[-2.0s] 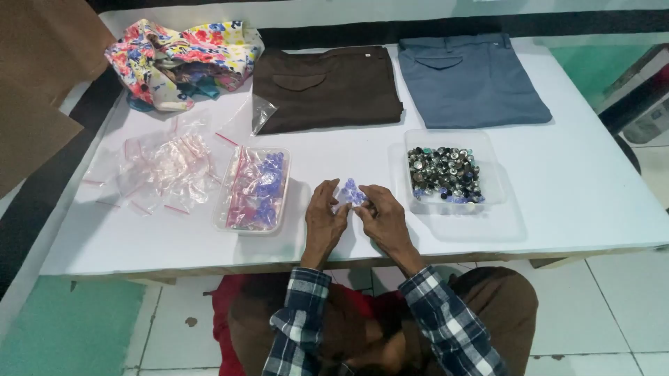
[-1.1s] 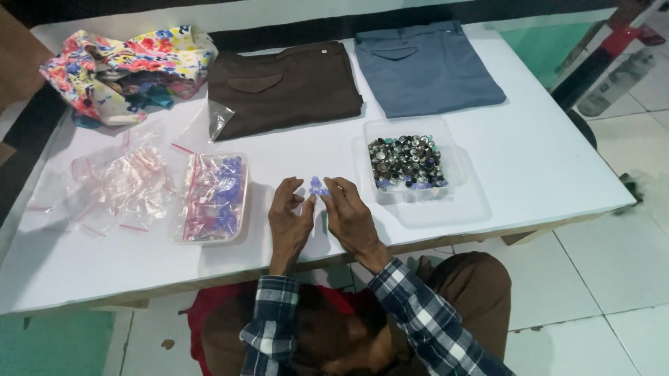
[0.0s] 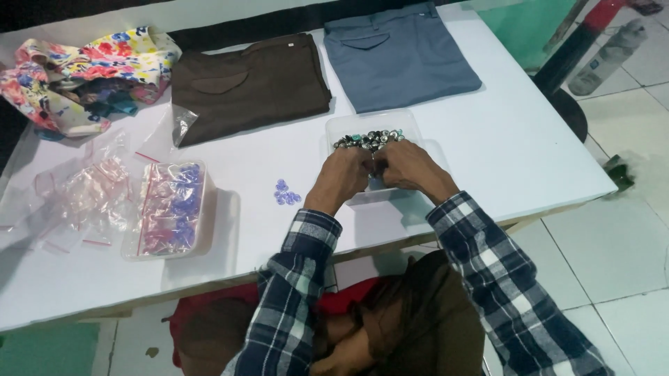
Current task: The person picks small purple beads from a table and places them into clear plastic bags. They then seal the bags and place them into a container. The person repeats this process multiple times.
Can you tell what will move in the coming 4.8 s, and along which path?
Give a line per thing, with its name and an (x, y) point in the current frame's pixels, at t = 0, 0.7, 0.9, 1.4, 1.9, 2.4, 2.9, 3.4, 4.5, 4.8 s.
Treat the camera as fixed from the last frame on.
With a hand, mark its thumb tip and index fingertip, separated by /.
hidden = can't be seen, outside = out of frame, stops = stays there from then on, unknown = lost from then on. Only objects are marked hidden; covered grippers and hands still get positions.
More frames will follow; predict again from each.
left hand: (363, 169)/(372, 167) (366, 182)/(368, 178) (368, 179)/(370, 176) (378, 187)/(379, 179) (390, 179)/(391, 172) (337, 169)/(333, 155) (288, 213)/(278, 192) (279, 206)/(277, 182) (190, 301)/(185, 303) (68, 274)/(49, 261)
right hand: (386, 174)/(383, 171) (387, 153)/(381, 151) (387, 153)/(382, 149) (383, 155)/(384, 149) (389, 153)/(385, 146) (368, 147)/(362, 143) (294, 220)/(294, 199) (286, 208)/(283, 183) (231, 275)/(224, 268) (96, 311)/(77, 309)

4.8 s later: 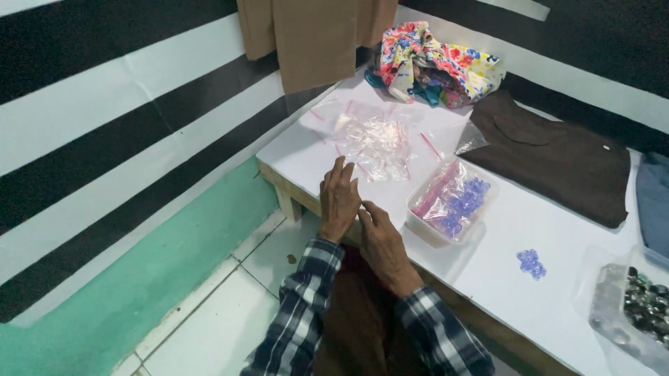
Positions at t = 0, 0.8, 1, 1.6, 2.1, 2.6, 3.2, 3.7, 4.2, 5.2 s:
small clear zip bag: hidden hidden hidden (395, 257) (541, 297) (566, 276) (546, 271) (575, 275) (586, 267) (591, 277)
left hand: (355, 182)/(353, 165) (346, 191)/(344, 178) (348, 212)/(351, 196) (389, 259)/(392, 249) (535, 292)/(527, 281) (562, 282)/(549, 275) (564, 286)/(554, 281) (565, 288)/(566, 288) (573, 278)/(568, 264) (580, 285)/(596, 266)
right hand: (364, 222)/(358, 212) (351, 202)/(347, 181) (350, 203)/(349, 189) (408, 276)/(398, 259) (574, 286)/(560, 290) (552, 294)/(563, 276) (554, 298)/(559, 284) (589, 289)/(588, 285) (604, 283)/(607, 274) (622, 274)/(602, 261)

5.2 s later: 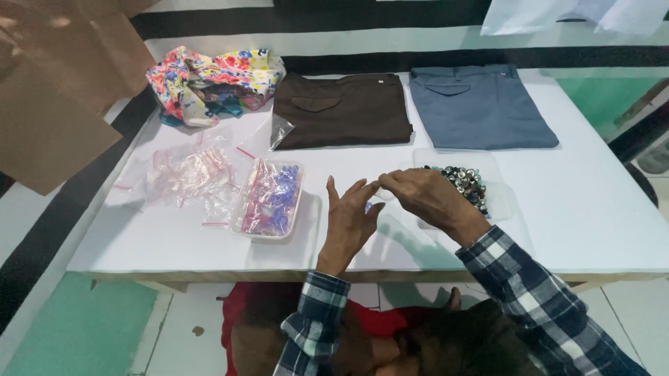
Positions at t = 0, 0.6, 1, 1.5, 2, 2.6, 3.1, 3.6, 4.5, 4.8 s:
small clear zip bag: (380, 195) (389, 198) (392, 206) (385, 210) (363, 205) (359, 206) (343, 209) (349, 210) (338, 211) (339, 211)
left hand: (381, 205)/(381, 185) (393, 211)/(389, 185) (393, 219)/(395, 207) (381, 220)/(376, 217) (357, 212)/(358, 208) (347, 207)/(352, 201) (335, 209)/(338, 200) (341, 211)/(342, 203) (329, 209)/(331, 202) (332, 211)/(333, 204)
right hand: (392, 182)/(378, 180) (402, 196)/(398, 199) (406, 204)/(395, 206) (396, 217)/(396, 217) (373, 211)/(370, 197) (350, 237)/(351, 196) (372, 215)/(374, 199) (375, 216)/(374, 207) (369, 193)/(365, 183) (369, 213)/(367, 201)

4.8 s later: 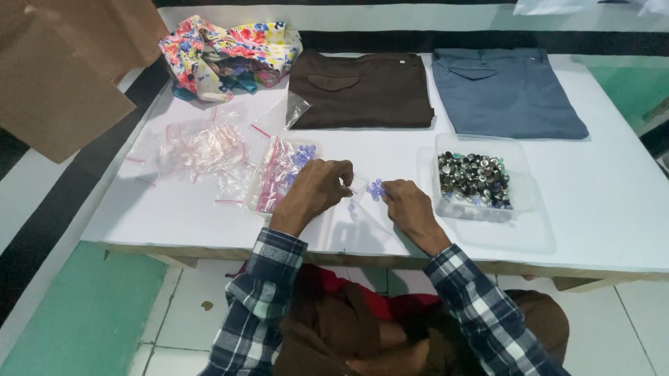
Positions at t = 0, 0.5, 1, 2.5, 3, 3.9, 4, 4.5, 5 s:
bunch of small purple beads: (376, 190) (376, 190) (376, 190) (376, 190) (376, 190) (376, 190) (376, 190) (346, 202) (349, 203)
right hand: (384, 199)/(382, 187) (386, 197)/(381, 192) (386, 186)/(385, 176) (387, 197)/(385, 189) (360, 182)/(354, 167) (385, 198)/(382, 192) (384, 198)/(382, 193) (385, 192)/(383, 186) (358, 182)/(350, 172)

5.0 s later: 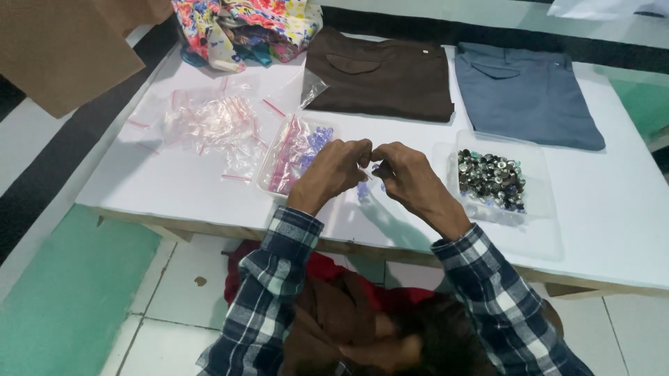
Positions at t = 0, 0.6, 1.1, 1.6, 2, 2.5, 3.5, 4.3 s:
small clear zip bag: (365, 184) (372, 181) (379, 179) (367, 178) (372, 178) (375, 183) (399, 195) (336, 166)
bunch of small purple beads: (363, 191) (364, 191) (370, 189) (363, 187) (366, 188) (374, 189) (395, 206) (351, 175)
left hand: (363, 180)/(367, 166) (361, 178)/(365, 166) (370, 176)/(374, 163) (359, 176)/(362, 163) (365, 177)/(367, 166) (370, 179)/(370, 169) (405, 188)/(398, 168) (323, 149)/(324, 144)
right hand: (379, 170)/(372, 159) (396, 189)/(382, 182) (396, 165)/(392, 155) (386, 189)/(381, 178) (401, 170)/(404, 158) (382, 180)/(378, 172) (406, 184)/(406, 174) (354, 174)/(357, 160)

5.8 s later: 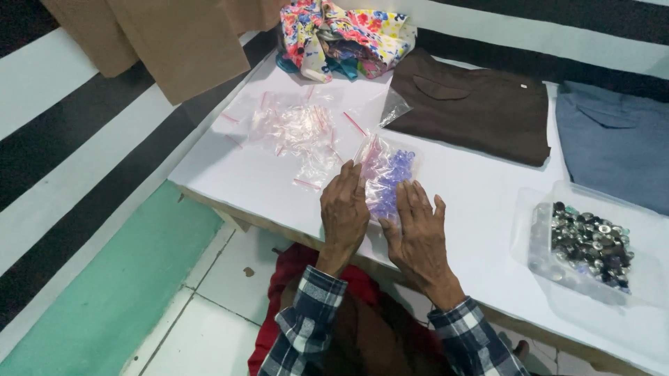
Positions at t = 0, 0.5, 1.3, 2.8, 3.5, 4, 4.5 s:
bunch of small purple beads: (389, 204) (386, 206) (403, 209) stops
left hand: (362, 179)/(362, 164) (367, 184)/(365, 165) (510, 222)/(519, 213) (577, 268)/(581, 263) (561, 261)/(551, 258) (587, 243)/(599, 240) (591, 241)/(600, 239)
right hand: (379, 221)/(396, 187) (372, 225)/(393, 186) (571, 214)/(564, 203) (611, 270)/(589, 262) (606, 269)/(590, 262) (604, 280)/(585, 270) (598, 284)/(591, 273)

